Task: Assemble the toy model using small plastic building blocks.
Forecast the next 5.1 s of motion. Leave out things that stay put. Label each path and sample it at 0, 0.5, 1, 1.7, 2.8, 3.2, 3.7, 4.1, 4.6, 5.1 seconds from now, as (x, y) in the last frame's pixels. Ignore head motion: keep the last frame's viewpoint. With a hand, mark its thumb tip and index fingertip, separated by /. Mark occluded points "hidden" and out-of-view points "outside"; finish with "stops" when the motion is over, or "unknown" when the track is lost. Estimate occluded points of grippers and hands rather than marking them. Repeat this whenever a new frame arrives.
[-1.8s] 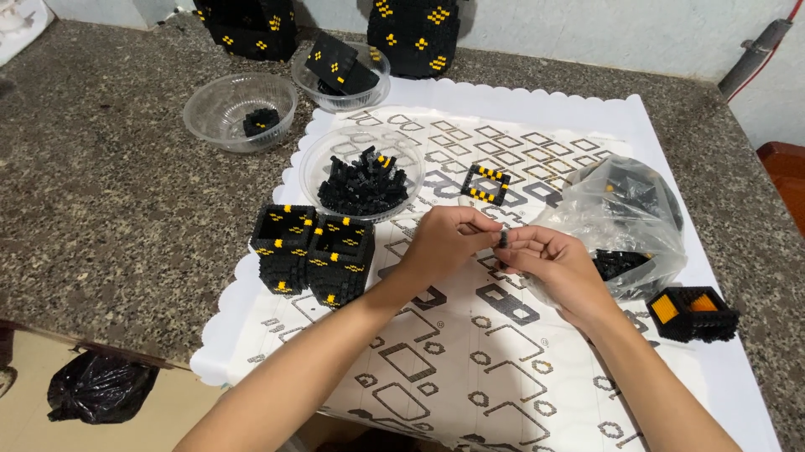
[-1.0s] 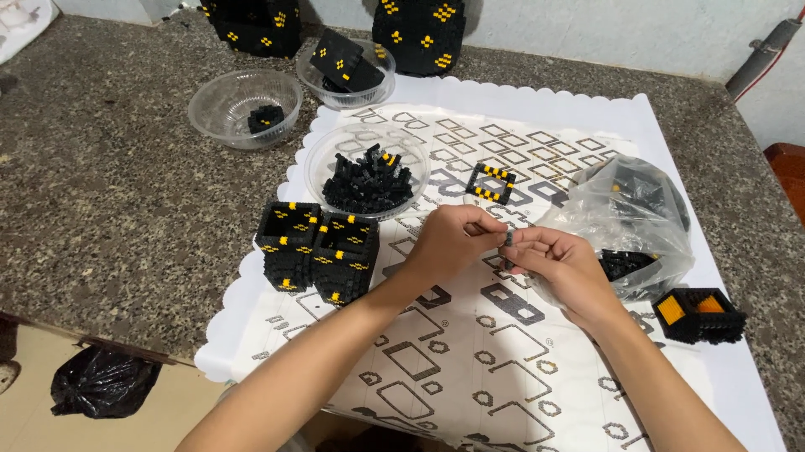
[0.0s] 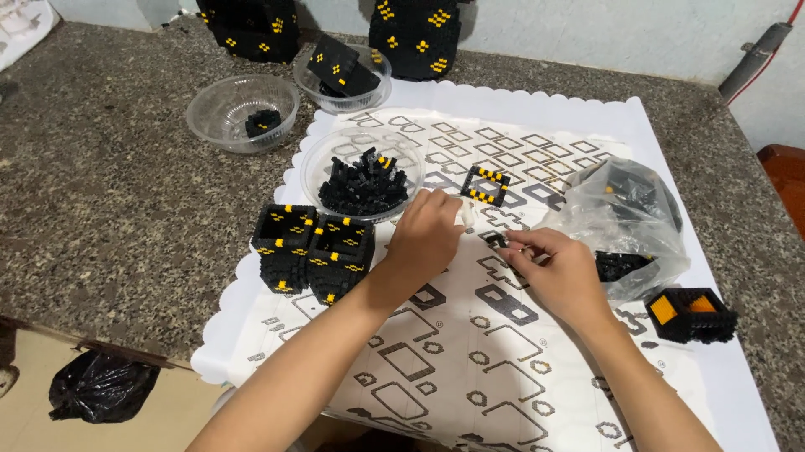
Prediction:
white plastic block tool: (467, 217) (492, 225) (496, 228) (505, 223) (504, 224) (505, 219) (481, 257) (469, 255) stops
clear bowl full of black blocks: (362, 177) (362, 177) (362, 177) (362, 177) (362, 177) (362, 177) (362, 177) (362, 177) (403, 180) (414, 177)
left hand: (464, 217)/(459, 205) (484, 230)/(482, 230) (491, 229)/(480, 235) (498, 222)/(507, 217) (505, 226)/(509, 219) (495, 224)/(504, 212) (478, 240)/(477, 241) (439, 220)/(421, 217) (419, 216)/(435, 179) (434, 221)/(447, 194)
right hand: (510, 256)/(507, 235) (509, 269)/(508, 234) (500, 265)/(511, 231) (498, 262)/(509, 230) (500, 264)/(511, 231) (500, 266)/(511, 234) (499, 271)/(503, 232) (490, 272)/(497, 239) stops

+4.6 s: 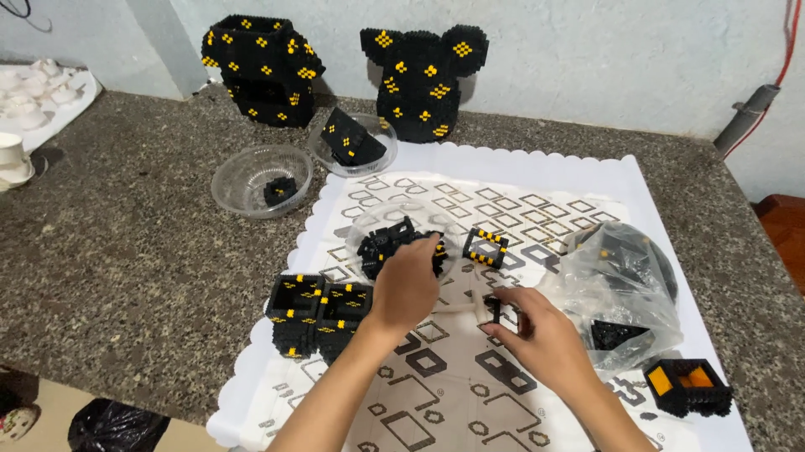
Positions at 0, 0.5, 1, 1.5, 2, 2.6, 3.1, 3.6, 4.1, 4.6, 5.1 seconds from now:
black building-block strip: (494, 310) (499, 304) (494, 294) (492, 294) (495, 293) (504, 298) (515, 294) (512, 289) stops
clear bowl full of black blocks: (401, 246) (411, 242) (417, 238) (415, 246) (422, 245) (389, 225) stops
left hand: (419, 269)/(435, 233) (433, 274)/(446, 247) (438, 268)/(445, 260) (417, 266)/(432, 269) (425, 267)/(439, 272) (499, 261)/(509, 262) (506, 269)/(516, 269) (480, 255)/(486, 255) (498, 272)/(499, 267) stops
right hand: (485, 326)/(494, 297) (483, 321)/(488, 284) (482, 315)/(487, 280) (484, 314)/(482, 285) (484, 311)/(486, 286) (502, 293)/(501, 276) (514, 282)/(510, 272) (517, 277)/(514, 264) stops

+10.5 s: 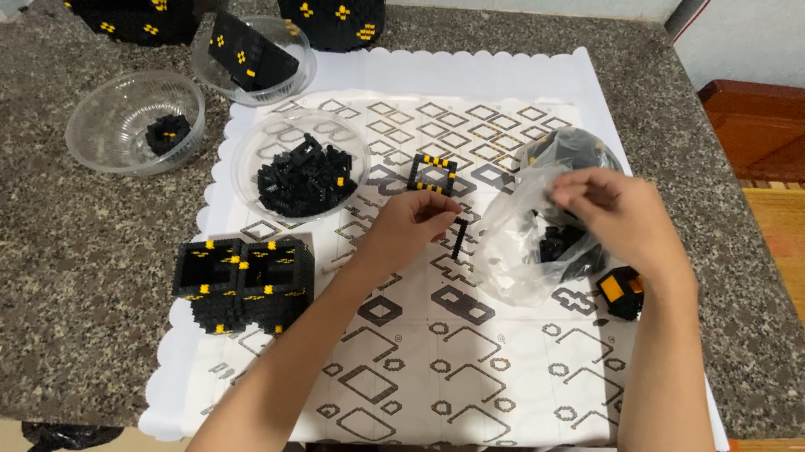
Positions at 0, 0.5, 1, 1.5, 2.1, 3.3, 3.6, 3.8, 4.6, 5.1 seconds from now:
clear plastic bag of black blocks: (543, 226) (538, 220) (544, 218) (537, 220) (545, 214) (545, 204) (544, 203) (544, 203) (546, 207) (562, 202)
tiny black block: hidden hidden hidden hidden hidden hidden hidden hidden (537, 190) (497, 194)
left hand: (453, 216)/(459, 215) (442, 220)/(447, 227) (442, 232)/(446, 225) (426, 214)/(428, 202) (491, 271)/(470, 248) (447, 215)/(437, 211) (444, 216)/(437, 211) (445, 215)/(437, 210) (443, 212)/(436, 207) (436, 234)/(439, 214)
right hand: (562, 201)/(551, 189) (541, 231)/(520, 190) (549, 201)/(538, 193) (552, 171)/(530, 182) (555, 215)/(533, 185) (545, 209)/(541, 201) (550, 213)/(541, 200) (543, 211)/(538, 195) (546, 192)/(531, 188) (504, 203)/(501, 179)

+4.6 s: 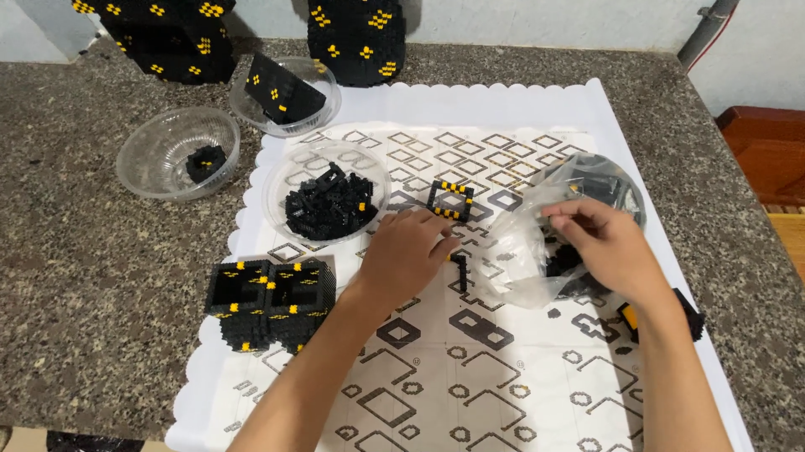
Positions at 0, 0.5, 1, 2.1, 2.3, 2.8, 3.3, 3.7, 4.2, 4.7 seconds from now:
black building-block strip: (462, 271) (462, 271) (462, 271) (477, 277) (478, 268) (487, 259) stops
tiny yellow block: (452, 257) (452, 257) hidden hidden (471, 242) (476, 235) stops
tiny black block: (546, 218) (506, 222) (468, 236) (452, 226) (454, 226) (465, 224) (471, 232) stops
left hand: (454, 239)/(448, 234) (448, 259)/(451, 240) (467, 245)/(471, 231) (443, 231)/(453, 221) (449, 230)/(458, 216) (461, 231)/(465, 214) (471, 238)/(472, 222) (472, 242)/(473, 224) stops
right hand: (555, 220)/(540, 216) (513, 230)/(510, 208) (474, 249)/(475, 213) (469, 262)/(464, 239) (476, 253)/(478, 224) (487, 251)/(492, 212) stops

